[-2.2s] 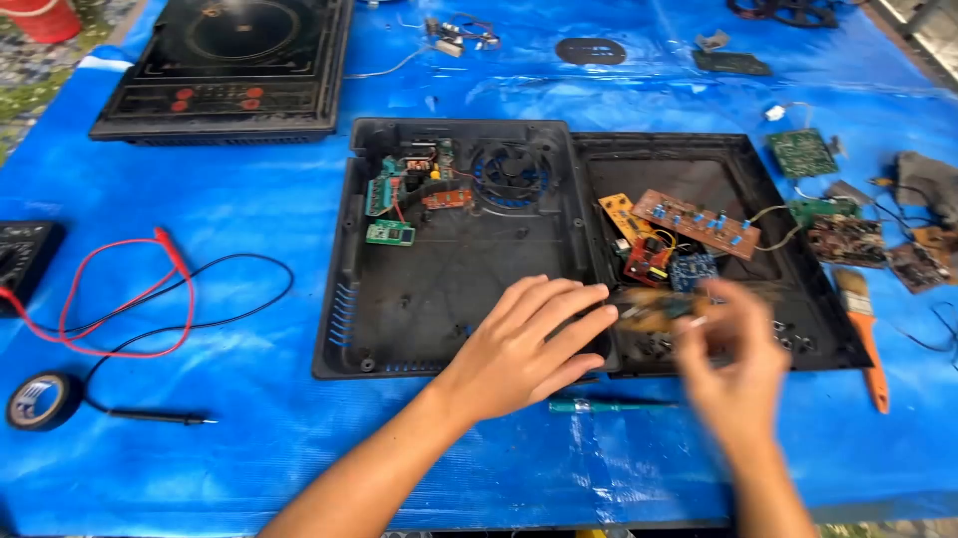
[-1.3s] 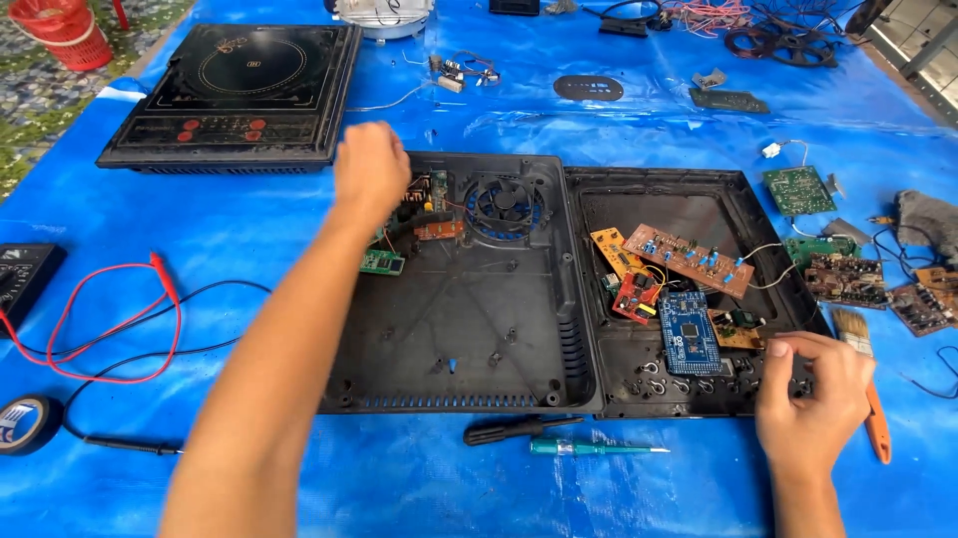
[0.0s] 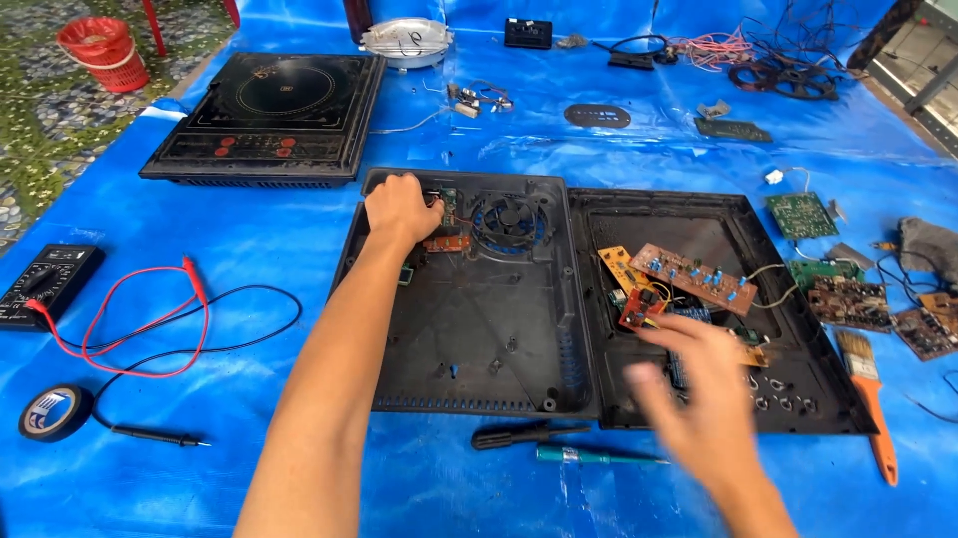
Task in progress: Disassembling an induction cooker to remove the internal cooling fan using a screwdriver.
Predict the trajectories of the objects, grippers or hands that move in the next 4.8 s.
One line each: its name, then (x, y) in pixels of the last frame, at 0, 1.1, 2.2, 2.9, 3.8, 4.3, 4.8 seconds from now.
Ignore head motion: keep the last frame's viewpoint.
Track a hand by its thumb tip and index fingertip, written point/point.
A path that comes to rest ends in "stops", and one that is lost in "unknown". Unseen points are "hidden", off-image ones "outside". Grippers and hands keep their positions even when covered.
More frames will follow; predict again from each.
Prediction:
large angular green circuit board: (430, 211) (413, 179) (421, 294) (420, 292) (420, 292) (425, 253) (417, 213)
small green circuit module: (406, 273) (406, 273) hidden (400, 238) (530, 285) stops
left hand: (444, 201)/(413, 201) (436, 160)/(397, 166) (462, 258)/(416, 278) (403, 217)/(408, 213) (472, 240)/(457, 218) (445, 244)/(424, 213) (424, 203)/(403, 197)
right hand: (637, 371)/(643, 334) (445, 392)/(462, 305) stops

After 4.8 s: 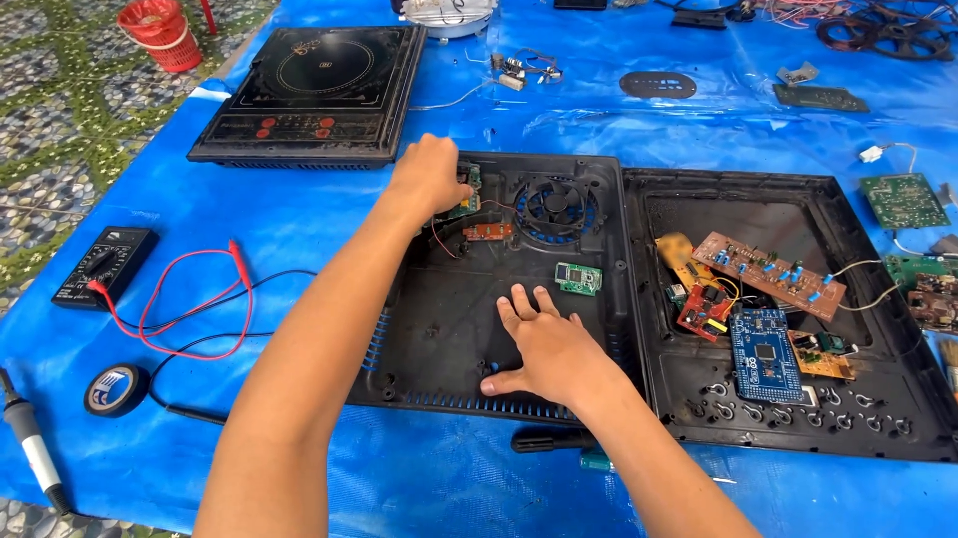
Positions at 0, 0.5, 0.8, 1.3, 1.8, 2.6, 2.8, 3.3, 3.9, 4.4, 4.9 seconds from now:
large angular green circuit board: (457, 199) (459, 197) (455, 197) (463, 197) (464, 197) (465, 198) (468, 197) (412, 259) (439, 317) stops
left hand: (464, 187)/(442, 181) (472, 184)/(454, 165) (470, 187)/(455, 173) (477, 194)/(465, 166) (476, 191)/(465, 163) (478, 196)/(466, 169) (481, 192)/(465, 175) (439, 237)/(429, 208) (487, 195)/(478, 176) (502, 200)/(505, 182) (493, 217)/(491, 208)
right hand: (481, 395)/(502, 305) (482, 396)/(503, 305) (483, 394)/(502, 305) (484, 397)/(503, 304) (483, 396)/(502, 305) (477, 398)/(497, 307) (477, 400)/(499, 307) (479, 397)/(502, 307) (484, 397)/(539, 311) (483, 399)/(538, 317) (552, 258)/(541, 230)

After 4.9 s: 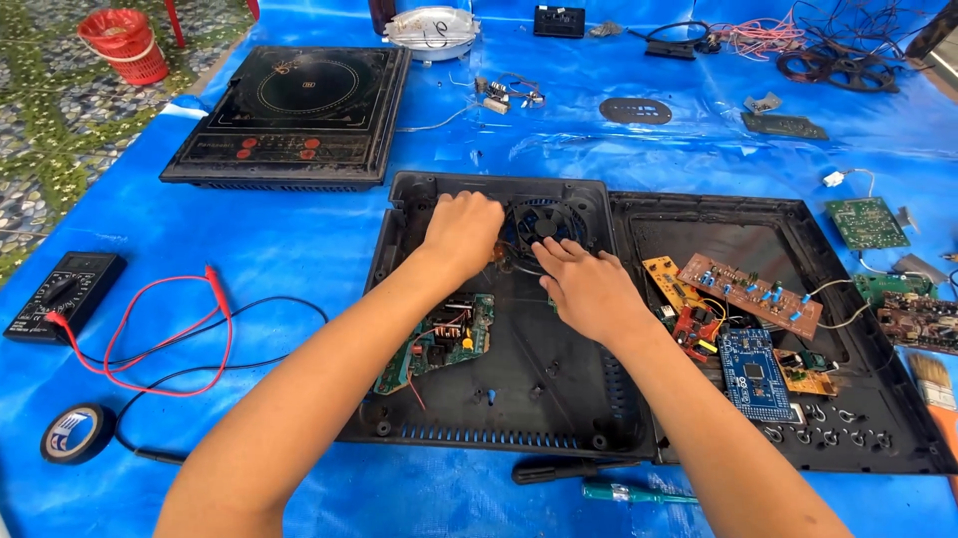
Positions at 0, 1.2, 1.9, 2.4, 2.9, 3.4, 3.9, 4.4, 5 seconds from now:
black cooling fan with red wire: (542, 226) (545, 227) (547, 228) (545, 224) (544, 229) (666, 297) (681, 508) outside (674, 513)
left hand: (486, 238)/(484, 229) (504, 252)/(497, 262) (489, 245)/(490, 233) (480, 217)/(484, 216) (504, 228)/(500, 240) (553, 270)/(556, 278) outside/(642, 507) outside outside
right hand: (548, 279)/(536, 251) (552, 275)/(536, 250) (555, 277)/(536, 251) (553, 269)/(540, 246) (545, 256)/(545, 238) (688, 255)/(664, 269) (689, 421)/(704, 460) outside (638, 474)/(663, 464)

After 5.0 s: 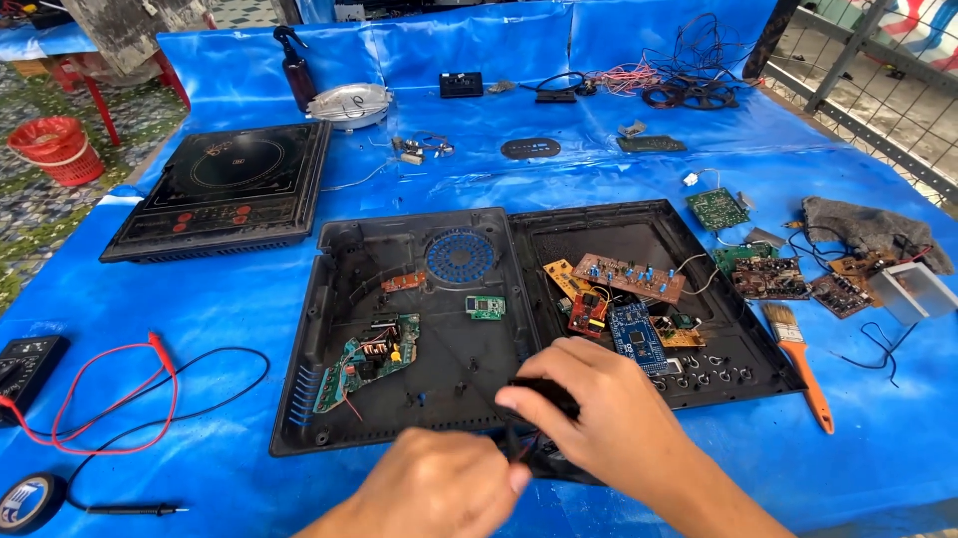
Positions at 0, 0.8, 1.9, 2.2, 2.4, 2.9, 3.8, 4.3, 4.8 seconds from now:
black cooling fan with red wire: (551, 433) (536, 447) (505, 434) (498, 419) (496, 416) (488, 413) (511, 468) (533, 499) (537, 520)
left hand: (520, 473)/(474, 492) (541, 499)/(488, 519) (499, 447)/(472, 503) (479, 429)/(475, 483) (474, 428)/(475, 480) (464, 426)/(460, 483) (394, 395)/(419, 470) (429, 391)/(432, 468) (441, 397)/(439, 476)
right hand: (503, 395)/(524, 387) (492, 387)/(505, 403) (450, 383)/(493, 394) (446, 374)/(488, 379) (442, 372)/(484, 373) (430, 369)/(476, 370) (464, 395)/(498, 413) (487, 414)/(520, 447) (498, 445)/(518, 459)

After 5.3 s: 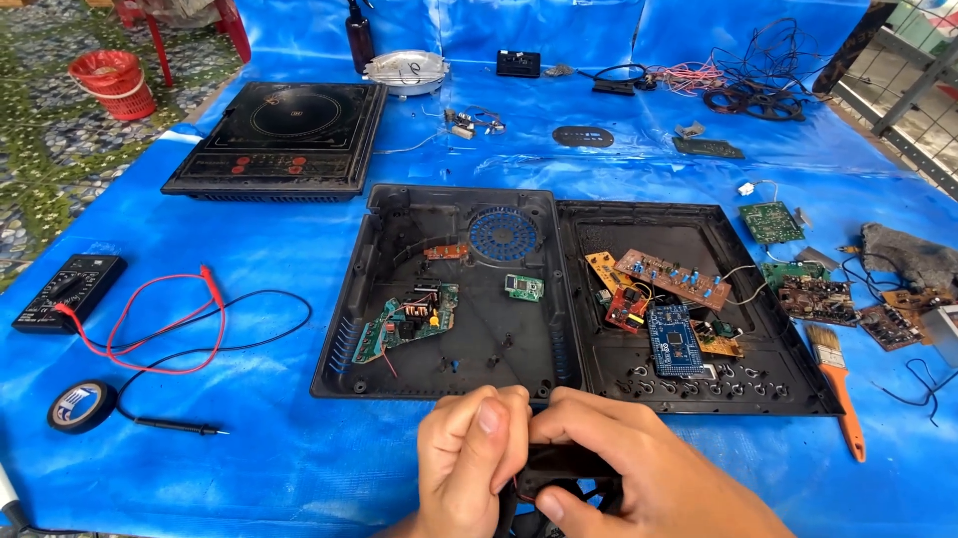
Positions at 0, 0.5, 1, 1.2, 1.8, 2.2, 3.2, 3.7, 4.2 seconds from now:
black cooling fan with red wire: (566, 490) (561, 484) (573, 470) (577, 477) (593, 465) (574, 464) stops
left hand: (499, 406)/(496, 480) (482, 452)/(498, 491) (491, 391)/(516, 456) (498, 378)/(519, 445) (487, 377)/(510, 415) (502, 528)/(525, 456) (520, 512)/(531, 513) (509, 514)/(537, 517) (534, 470)/(544, 476)
right hand: (532, 494)/(518, 456) (552, 490)/(551, 444) (564, 462)/(570, 425) (572, 474)/(572, 432) (588, 491)/(594, 430) (609, 489)/(588, 463) (579, 512)/(568, 508) (581, 516)/(570, 508) (580, 499)/(589, 448)

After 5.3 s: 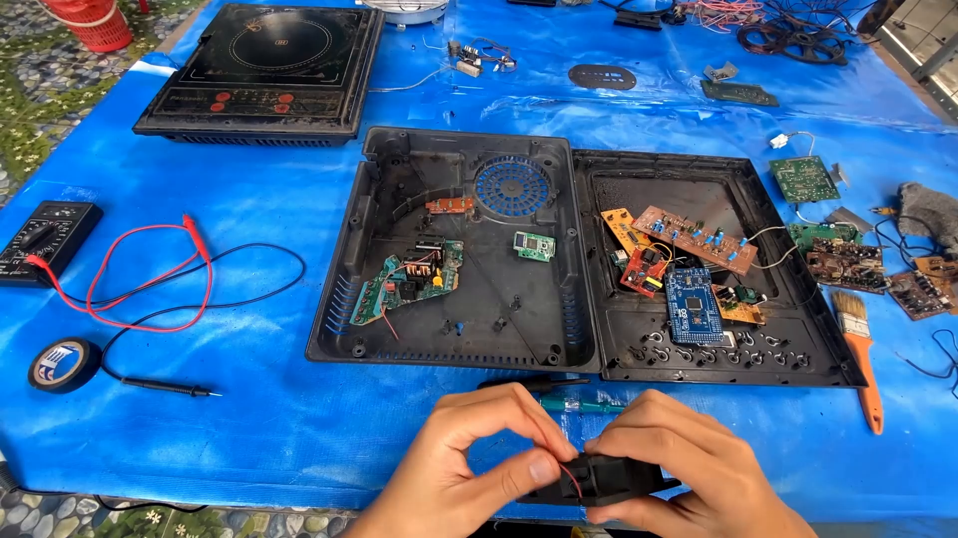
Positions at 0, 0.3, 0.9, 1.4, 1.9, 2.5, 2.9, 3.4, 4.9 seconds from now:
black cooling fan with red wire: (602, 478) (610, 467) (603, 451) (601, 447) (587, 467) (601, 462) outside outside outside
left hand: (560, 455)/(558, 459) (561, 458)/(567, 461) (566, 456)/(562, 454) (531, 442)/(515, 403) (534, 437)/(507, 387) (542, 434)/(545, 413) outside outside outside
right hand: (591, 510)/(591, 448) (591, 496)/(594, 434) (589, 483)/(597, 431) (581, 486)/(597, 425) (569, 505)/(578, 441) (590, 467)/(610, 424) outside/(631, 531) outside outside

